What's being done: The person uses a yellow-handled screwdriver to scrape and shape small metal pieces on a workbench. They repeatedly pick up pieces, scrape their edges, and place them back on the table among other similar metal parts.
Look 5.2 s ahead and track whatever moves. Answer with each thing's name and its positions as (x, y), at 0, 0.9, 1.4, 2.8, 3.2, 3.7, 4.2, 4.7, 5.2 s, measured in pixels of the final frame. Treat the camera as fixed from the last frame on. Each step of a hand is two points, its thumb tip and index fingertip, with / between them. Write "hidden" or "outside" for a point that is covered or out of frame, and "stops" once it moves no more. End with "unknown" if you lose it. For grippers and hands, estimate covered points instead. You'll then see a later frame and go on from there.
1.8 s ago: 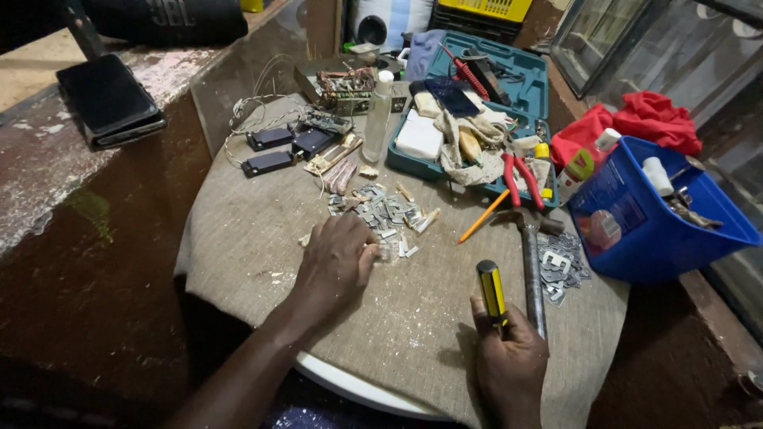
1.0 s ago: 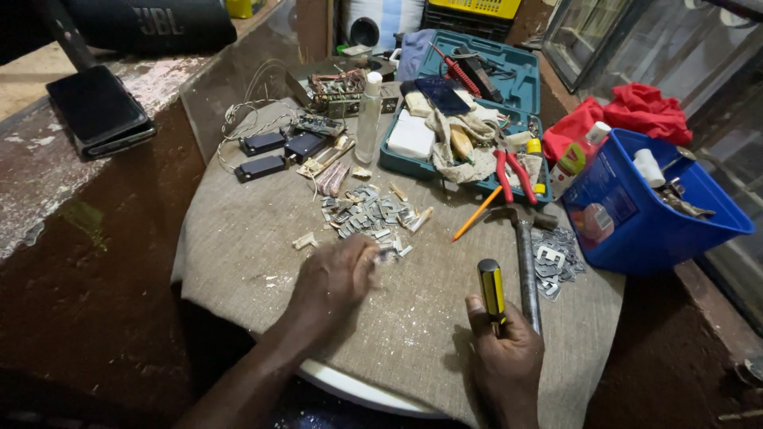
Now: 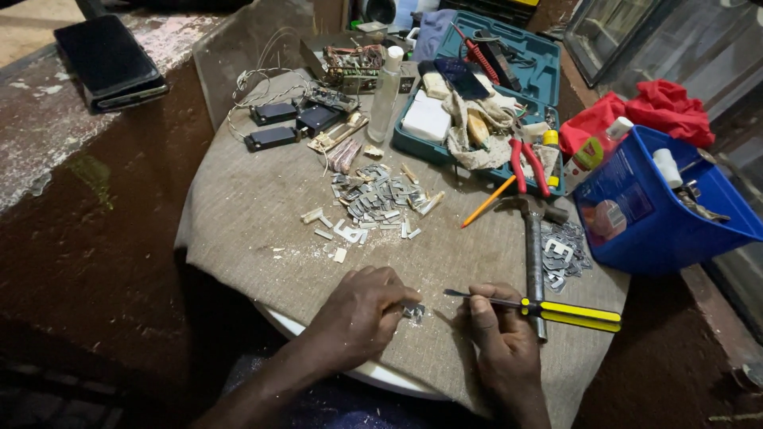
yellow-handled screwdriver: (531, 307) (496, 291) (483, 289) (482, 289) (482, 289) (485, 291) (481, 289) (485, 290) (476, 285)
right hand: (477, 304)/(470, 294) (449, 296)/(440, 313) (444, 299)/(434, 309) (443, 298)/(432, 305) (439, 302)/(432, 309) (445, 300)/(436, 306) (443, 300)/(433, 306) (443, 296)/(433, 305) (436, 298)/(428, 309)

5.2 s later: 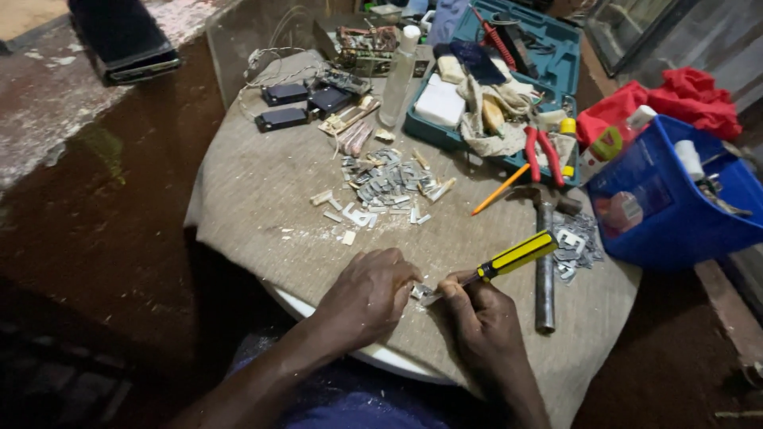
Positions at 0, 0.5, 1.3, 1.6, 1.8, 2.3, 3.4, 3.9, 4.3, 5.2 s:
yellow-handled screwdriver: (488, 272) (492, 273) (488, 270) (488, 271) (485, 272) (480, 269) (480, 263) (472, 261) (474, 267) (483, 268)
right hand: (447, 284)/(438, 295) (450, 287)/(444, 302) (450, 280)/(440, 284) (447, 280)/(438, 286) (445, 279)/(436, 286) (441, 280)/(431, 284) (441, 273)/(433, 277) (435, 276)/(429, 277) (435, 276)/(427, 279) (443, 277)/(434, 280)

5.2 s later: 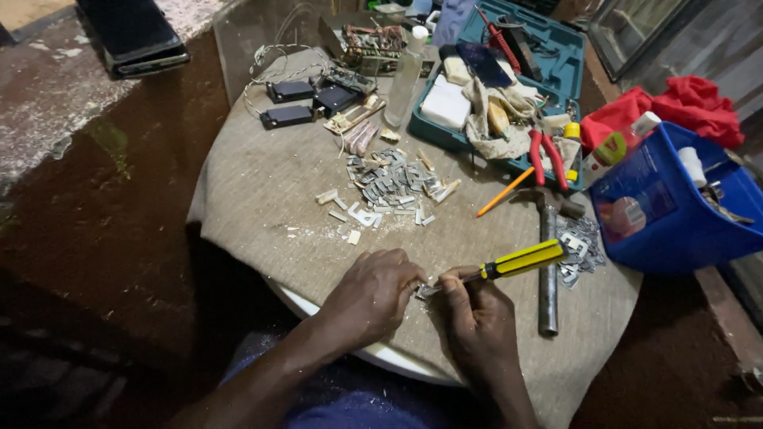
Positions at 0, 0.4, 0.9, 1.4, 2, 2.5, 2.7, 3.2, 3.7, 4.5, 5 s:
yellow-handled screwdriver: (491, 272) (499, 272) (508, 277) (494, 279) (498, 275) (492, 276) (492, 276) (524, 275) (503, 270) (496, 260) (491, 263)
left hand: (409, 286)/(425, 284) (410, 285)/(426, 283) (416, 279)/(417, 287) (412, 278)/(411, 291) (417, 280)/(416, 286) (418, 278)/(418, 286) (411, 283)/(423, 278) (407, 279)/(429, 278) (410, 299)/(430, 284) (433, 362)/(414, 319) (441, 381)/(426, 312)
right hand: (451, 279)/(441, 283) (456, 277)/(445, 285) (462, 278)/(454, 281) (451, 280)/(445, 281) (454, 279)/(446, 280) (449, 280)/(440, 282) (448, 279)/(443, 278) (472, 270)/(465, 277) (455, 274)/(446, 279) (460, 268)/(445, 290) (456, 270)/(442, 293)

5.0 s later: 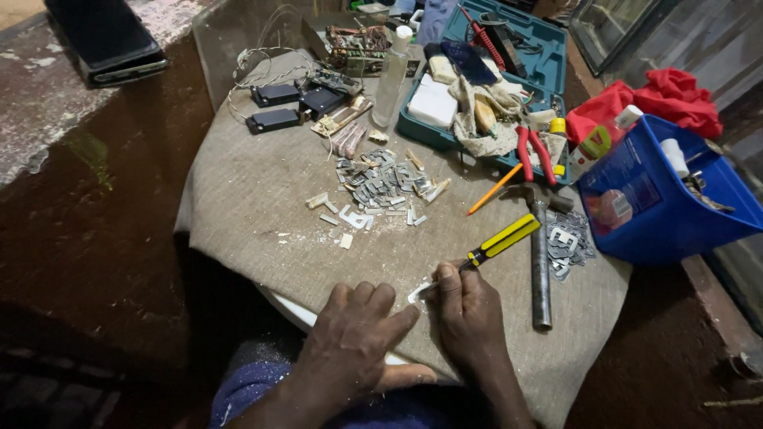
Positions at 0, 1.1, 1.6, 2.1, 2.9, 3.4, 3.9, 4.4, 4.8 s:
yellow-handled screwdriver: (477, 257) (477, 259) (489, 262) (487, 261) (552, 282) (516, 267) (495, 266) (489, 264) (486, 259)
left hand: (432, 377)/(415, 309) (431, 371)/(417, 314) (412, 307)/(421, 293) (407, 302)/(415, 296) (410, 292)/(422, 270) (440, 325)/(408, 282) (439, 392)/(416, 312) stops
right hand: (443, 266)/(431, 290) (442, 270)/(427, 297) (454, 274)/(441, 296) (450, 273)/(436, 296) (516, 273)/(498, 279) (475, 268)/(457, 281) (456, 271)/(441, 288) (452, 268)/(441, 282) (448, 264)/(434, 283)

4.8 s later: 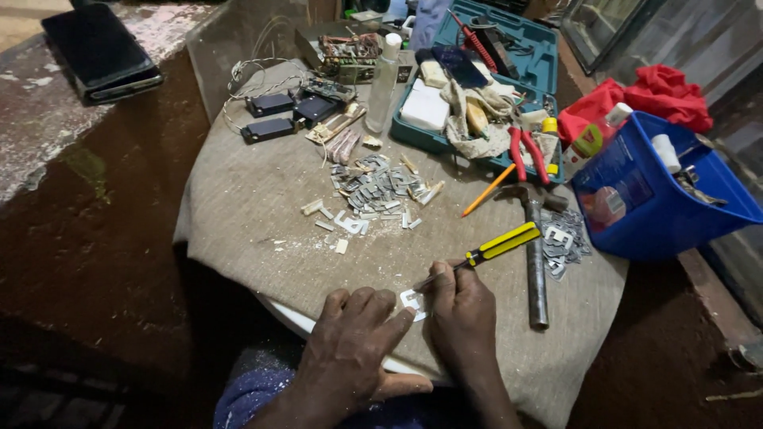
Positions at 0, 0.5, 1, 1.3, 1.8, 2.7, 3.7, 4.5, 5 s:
yellow-handled screwdriver: (476, 257) (469, 258) (472, 260) (508, 266) (488, 278) (551, 302) (516, 280) (480, 268) (479, 265)
left hand: (434, 387)/(409, 315) (438, 388)/(408, 322) (438, 386)/(408, 320) (413, 336)/(400, 316) (404, 302)/(412, 294) (420, 323)/(412, 296) (408, 319)/(400, 296) (420, 320)/(395, 315) (418, 320)/(397, 313)
right hand: (439, 264)/(427, 283) (431, 270)/(428, 292) (437, 268)/(423, 290) (468, 268)/(450, 280) (449, 284)/(438, 297) (511, 285)/(495, 288) (470, 279)/(455, 283) (441, 274)/(436, 284) (441, 273)/(433, 284)

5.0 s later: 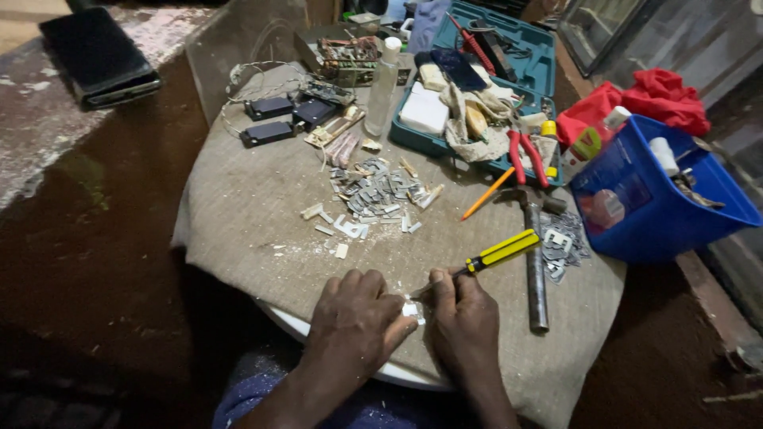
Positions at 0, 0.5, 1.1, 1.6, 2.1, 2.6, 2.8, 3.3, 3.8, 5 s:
left hand: (415, 321)/(394, 313) (425, 335)/(395, 321) (421, 337)/(395, 324) (420, 332)/(391, 323) stops

